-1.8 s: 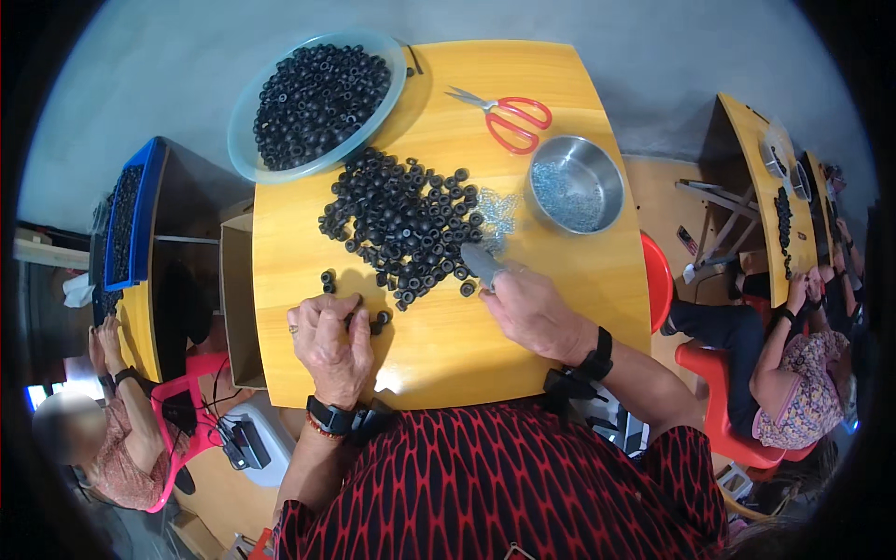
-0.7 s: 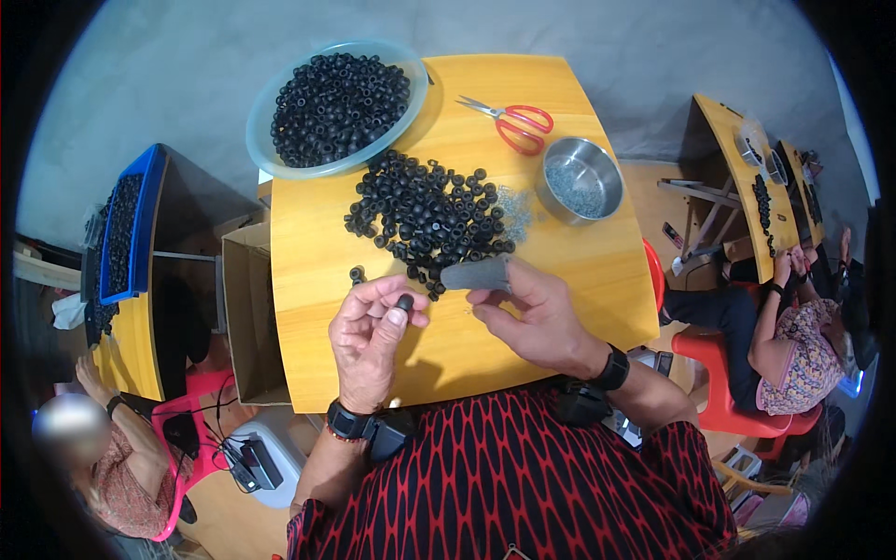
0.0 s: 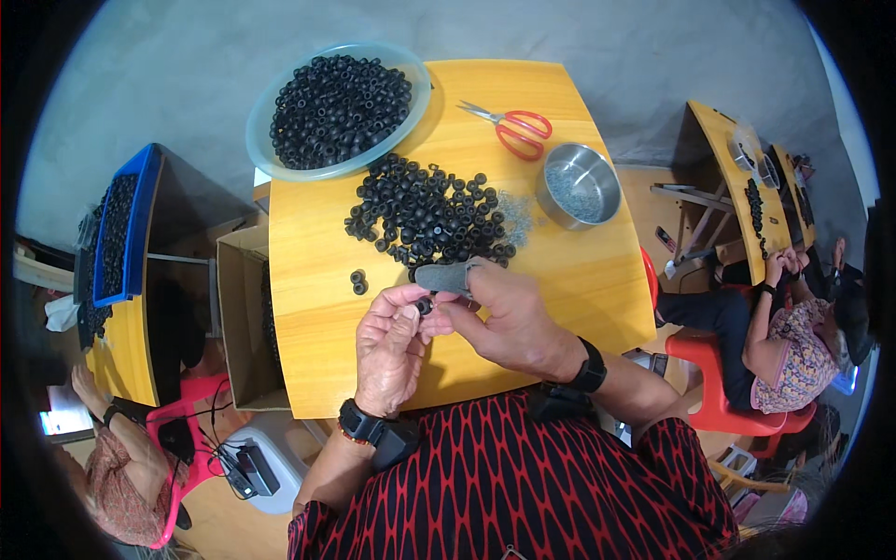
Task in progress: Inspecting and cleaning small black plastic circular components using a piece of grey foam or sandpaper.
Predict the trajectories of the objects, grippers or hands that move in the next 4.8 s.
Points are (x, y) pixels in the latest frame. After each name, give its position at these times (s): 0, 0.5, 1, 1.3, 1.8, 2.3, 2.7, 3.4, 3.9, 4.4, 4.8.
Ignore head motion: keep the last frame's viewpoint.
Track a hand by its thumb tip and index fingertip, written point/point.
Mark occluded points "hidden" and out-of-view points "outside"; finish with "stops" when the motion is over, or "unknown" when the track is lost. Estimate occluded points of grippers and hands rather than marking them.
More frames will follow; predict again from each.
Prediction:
black plastic round cap: (423, 305) (432, 310) (435, 332) (437, 344) (440, 362) (426, 355) (414, 359) (350, 352) (346, 350) (346, 350) (366, 344)
small black plastic insert: hidden hidden hidden hidden hidden (437, 318) hidden hidden (399, 349) (415, 336) (429, 325)
left hand: (410, 306)/(419, 292) (425, 304)/(428, 299) (426, 308)/(433, 299) (450, 332)/(458, 324) (434, 367)/(441, 352) (420, 360)/(432, 347) (403, 365)/(417, 353) (337, 361)/(355, 346) (331, 354)/(349, 343) (330, 355)/(348, 342) (357, 351)/(366, 336)
right hand: (449, 306)/(457, 292) (453, 321)/(450, 302) (463, 324)/(460, 313) (477, 346)/(480, 338) (453, 313)/(450, 306) (466, 319)/(458, 314) (443, 331)/(437, 313) (419, 351)/(416, 344) (411, 351)/(418, 343) (419, 361)/(414, 355) (450, 340)/(437, 326)

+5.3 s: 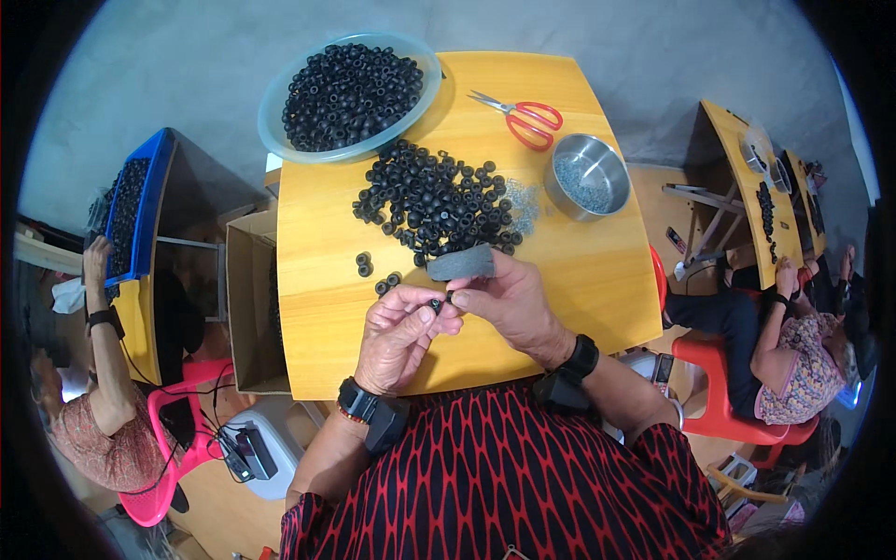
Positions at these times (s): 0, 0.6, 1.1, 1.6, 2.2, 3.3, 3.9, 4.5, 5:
black plastic round cap: (434, 305) (427, 304) (427, 302) (438, 310) (441, 306) (459, 307) (450, 293) (454, 300) (454, 302)
left hand: (426, 311)/(434, 296) (424, 312)/(423, 296) (425, 310)/(424, 292) (441, 319)/(432, 304) (443, 315)/(431, 302) (452, 309)/(451, 299) (441, 297)/(443, 289) (441, 298)/(451, 298) (446, 303)/(452, 305)
right hand: (456, 295)/(453, 276) (457, 297)/(450, 270) (460, 290)/(450, 270) (459, 305)/(445, 278) (460, 304)/(451, 286) (475, 308)/(478, 300) (468, 308)/(480, 293) (458, 322)/(476, 304) (456, 324)/(476, 308)

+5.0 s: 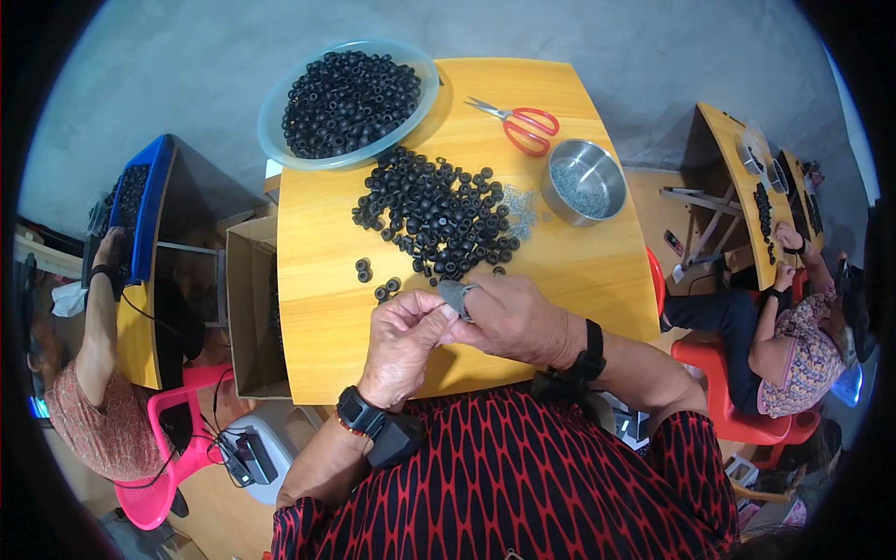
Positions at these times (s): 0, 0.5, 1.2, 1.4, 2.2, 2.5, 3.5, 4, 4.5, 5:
black plastic round cap: (454, 307) (454, 309) (444, 333) (441, 339) (456, 329) (464, 331) (475, 318) (471, 313) (469, 308) (466, 305)
left hand: (446, 308)/(452, 310) (443, 308)/(451, 308) (426, 342)/(436, 341) (431, 340)/(440, 335) (448, 327)/(454, 333) (457, 326)/(463, 330) (463, 314)/(471, 316) (464, 308)/(475, 314) (462, 308)/(472, 309) (459, 306)/(462, 303)
right hand: (456, 328)/(475, 313) (456, 338)/(471, 307) (437, 370)/(455, 344) (444, 357)/(461, 336) (462, 347)/(481, 327) (472, 349)/(489, 328) (475, 343)/(496, 320) (476, 338)/(501, 315) (469, 336)/(491, 309) (485, 315)/(502, 309)

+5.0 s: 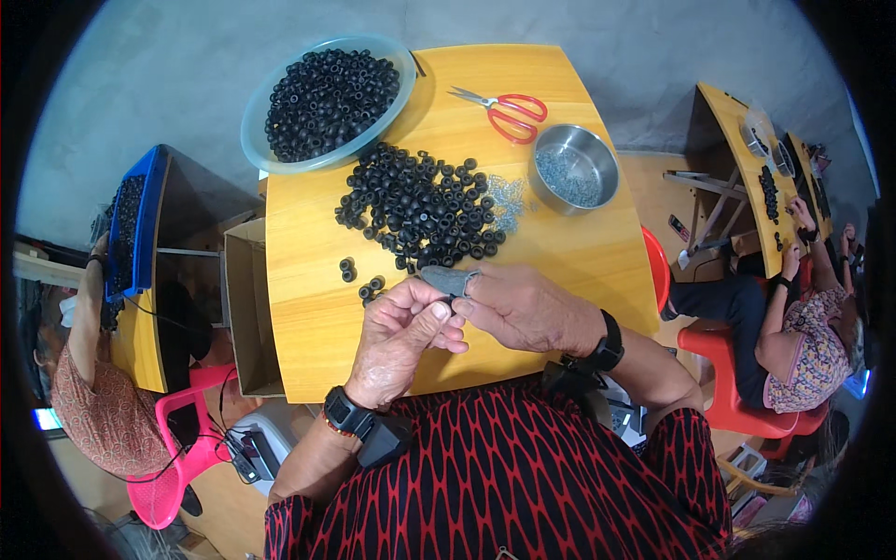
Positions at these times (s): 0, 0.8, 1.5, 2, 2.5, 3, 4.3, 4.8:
left hand: (439, 304)/(443, 301) (432, 304)/(432, 297) (430, 303)/(421, 298) (433, 305)/(422, 304) (426, 303)/(423, 287) (426, 299)/(423, 288) (438, 316)/(437, 317) (435, 317)/(433, 317)
right hand: (465, 313)/(483, 307) (455, 300)/(472, 302) (445, 324)/(433, 279) (444, 315)/(449, 295) (447, 307)/(441, 282) (443, 313)/(462, 297) (442, 331)/(465, 310) (439, 331)/(461, 309)

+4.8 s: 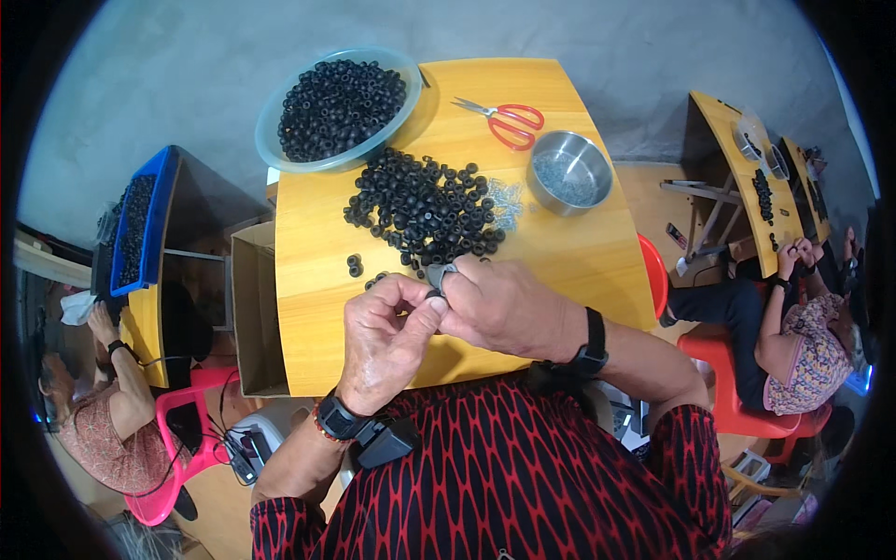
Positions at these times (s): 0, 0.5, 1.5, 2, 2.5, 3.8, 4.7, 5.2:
black plastic round cap: (434, 295) (433, 290) (431, 278) (419, 278) (416, 283) (392, 257) (394, 269) (415, 284)
small black plastic insert: hidden hidden hidden (443, 260) (441, 258) hidden (428, 276) (424, 272)
left hand: (438, 305)/(436, 306) (428, 291)/(433, 295) (426, 286)/(432, 285) (410, 278)/(424, 278) (404, 285)/(416, 282) (376, 258)/(404, 252) (381, 274)/(397, 270) (402, 286)/(417, 281)
right hand: (442, 319)/(463, 298) (442, 316)/(462, 298) (440, 282)/(453, 279) (446, 258)/(441, 263) (448, 252)/(432, 251) (420, 288)/(426, 267) (438, 275)/(435, 237) (437, 271)/(437, 246)

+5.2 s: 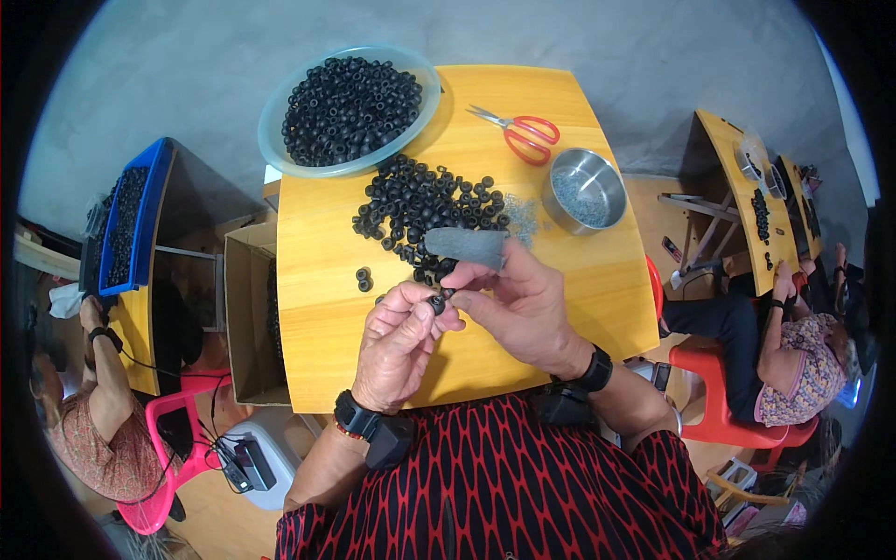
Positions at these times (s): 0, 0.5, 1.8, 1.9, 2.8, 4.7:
black plastic round cap: (435, 304) (442, 300) (452, 311) (450, 310) (455, 310) (471, 324)
left hand: (422, 305)/(437, 300) (427, 301)/(441, 292) (438, 306)/(450, 304) (435, 301)/(445, 304) (438, 302)/(447, 305) (468, 329)/(470, 328)
right hand: (461, 291)/(462, 265) (462, 294)/(453, 266) (473, 314)/(481, 289) (472, 320)/(479, 290) (458, 327)/(474, 312) (477, 346)/(494, 324)

